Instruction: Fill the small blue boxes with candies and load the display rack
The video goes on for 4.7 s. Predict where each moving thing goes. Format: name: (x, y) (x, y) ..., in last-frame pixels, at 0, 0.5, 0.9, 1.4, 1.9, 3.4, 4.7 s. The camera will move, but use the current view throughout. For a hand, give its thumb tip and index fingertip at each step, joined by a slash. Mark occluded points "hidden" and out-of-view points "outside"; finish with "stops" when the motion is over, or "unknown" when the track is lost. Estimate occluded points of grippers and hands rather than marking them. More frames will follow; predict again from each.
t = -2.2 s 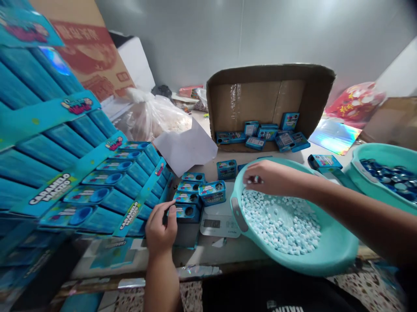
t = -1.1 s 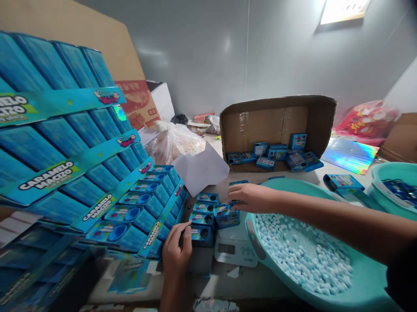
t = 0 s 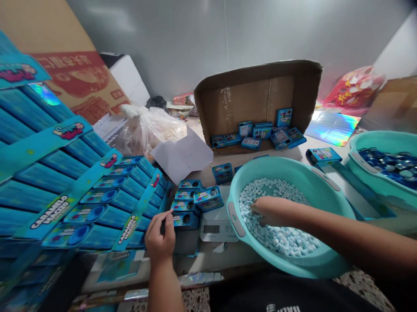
small blue candy box: (208, 198) (208, 198) (208, 198) (208, 198) (208, 198) (207, 192) (276, 137)
left hand: (168, 215)/(173, 212) (169, 215)/(174, 212) (170, 215)/(175, 212) (169, 216)/(174, 213) (170, 216)/(174, 212) (209, 199)/(200, 188) (286, 164)/(283, 175)
right hand: (265, 224)/(256, 217) (273, 226)/(260, 219) (249, 193)/(245, 194) (217, 192)/(208, 196) (267, 217)/(257, 207) unknown

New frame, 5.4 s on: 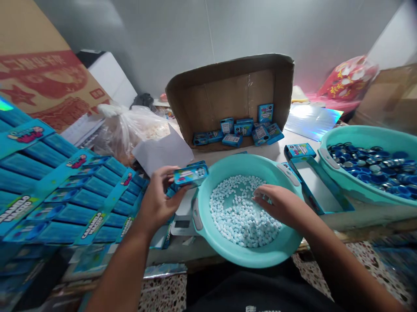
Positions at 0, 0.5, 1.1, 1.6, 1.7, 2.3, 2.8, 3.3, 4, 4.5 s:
small blue candy box: (191, 175) (183, 191) (185, 190) (185, 190) (185, 190) (185, 190) (204, 184) (185, 186) (182, 191) (183, 195)
left hand: (188, 186)/(178, 167) (181, 196)/(175, 192) (143, 259)/(139, 255) (143, 273)/(142, 272) (143, 274)/(142, 272) (182, 202)/(170, 183) (212, 194)/(219, 183) (188, 188)/(185, 175) (182, 194)/(182, 182) (179, 198)/(182, 187)
right hand: (254, 198)/(255, 202) (269, 191)/(269, 192) (257, 247)/(239, 233) (257, 241)/(251, 241) (257, 237)/(251, 240) (228, 189)/(225, 188) (225, 179)/(221, 182) (225, 178)/(216, 179) (215, 188)/(215, 189) (219, 194)/(219, 196)

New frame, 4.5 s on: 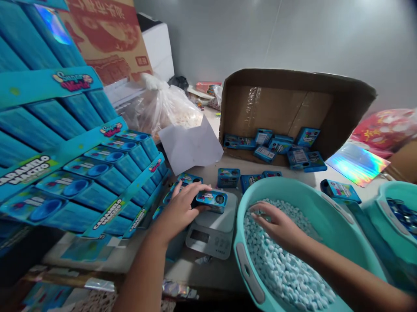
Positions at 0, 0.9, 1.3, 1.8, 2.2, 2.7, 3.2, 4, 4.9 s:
small blue candy box: (210, 201) (210, 198) (210, 198) (210, 198) (216, 200) (243, 197) (241, 199) (207, 194) (208, 195)
left hand: (204, 203)/(210, 191) (189, 179)/(194, 175) (184, 176)/(191, 176) (199, 191)/(199, 178) (212, 204)/(214, 194) (235, 207)/(252, 206) (231, 203)/(239, 193) (208, 197)/(201, 177) (200, 177)/(197, 176)
right hand: (252, 214)/(247, 214) (260, 253)/(256, 254) (258, 260)/(259, 258) (258, 271)/(255, 255) (257, 193)/(244, 201) (260, 193)/(252, 199) (260, 192)/(247, 194) (251, 255)/(244, 241) (258, 264)/(245, 249)

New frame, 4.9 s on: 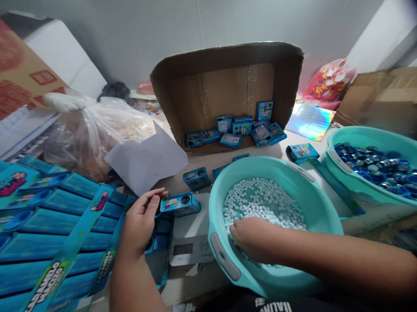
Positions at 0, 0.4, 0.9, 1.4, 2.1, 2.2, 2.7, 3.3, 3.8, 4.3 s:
small blue candy box: (179, 205) (179, 205) (180, 205) (200, 203) (188, 205) (188, 205) (188, 205) (148, 244) (128, 277) (146, 264)
left hand: (159, 193)/(163, 190) (163, 194)/(165, 190) (187, 207)/(185, 194) (195, 208)/(202, 191) (170, 198)/(171, 188) (170, 196)/(172, 190) (171, 196)/(174, 191) (154, 245)/(144, 228) (126, 281)/(128, 259) (165, 244)/(104, 247)
right hand: (246, 248)/(233, 239) (246, 245)/(235, 237) (245, 249)/(231, 236) (245, 257)/(230, 238) (243, 252)/(232, 238) (243, 252)/(233, 238) (243, 250)/(234, 238) (245, 247)/(234, 237) (243, 252)/(232, 238) (246, 251)/(234, 239)

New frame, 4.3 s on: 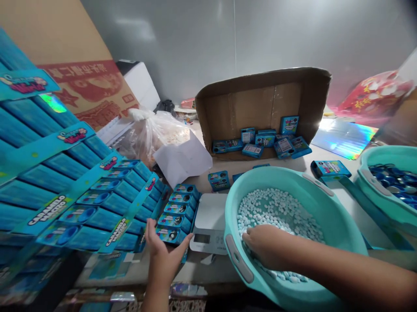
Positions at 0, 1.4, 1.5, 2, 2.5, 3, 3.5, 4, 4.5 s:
small blue candy box: (219, 180) (219, 180) (219, 180) (208, 203) (213, 203) (210, 205) stops
left hand: (186, 232)/(146, 220) (195, 182)/(198, 180) (199, 194)/(201, 189) (202, 201)/(203, 198) (213, 189)/(212, 189) (214, 210)/(210, 193) (186, 199)/(184, 189) (178, 203)/(176, 197) (153, 205)/(155, 199)
right hand: (258, 257)/(246, 244) (258, 261)/(245, 244) (258, 260)/(247, 246) (255, 256)/(247, 245) (255, 256)/(244, 242) (256, 251)/(248, 245) (254, 250)/(252, 249) stops

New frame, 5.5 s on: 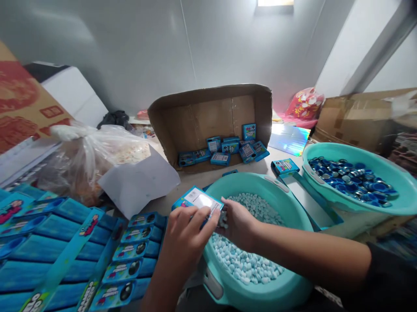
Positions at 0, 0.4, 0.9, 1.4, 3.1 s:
small blue candy box: (199, 206) (173, 222) (174, 229) (174, 229) outside
left hand: (205, 221)/(217, 213) (176, 224)/(173, 207) (133, 235)/(126, 222) (140, 231)/(147, 223) outside/(121, 310)

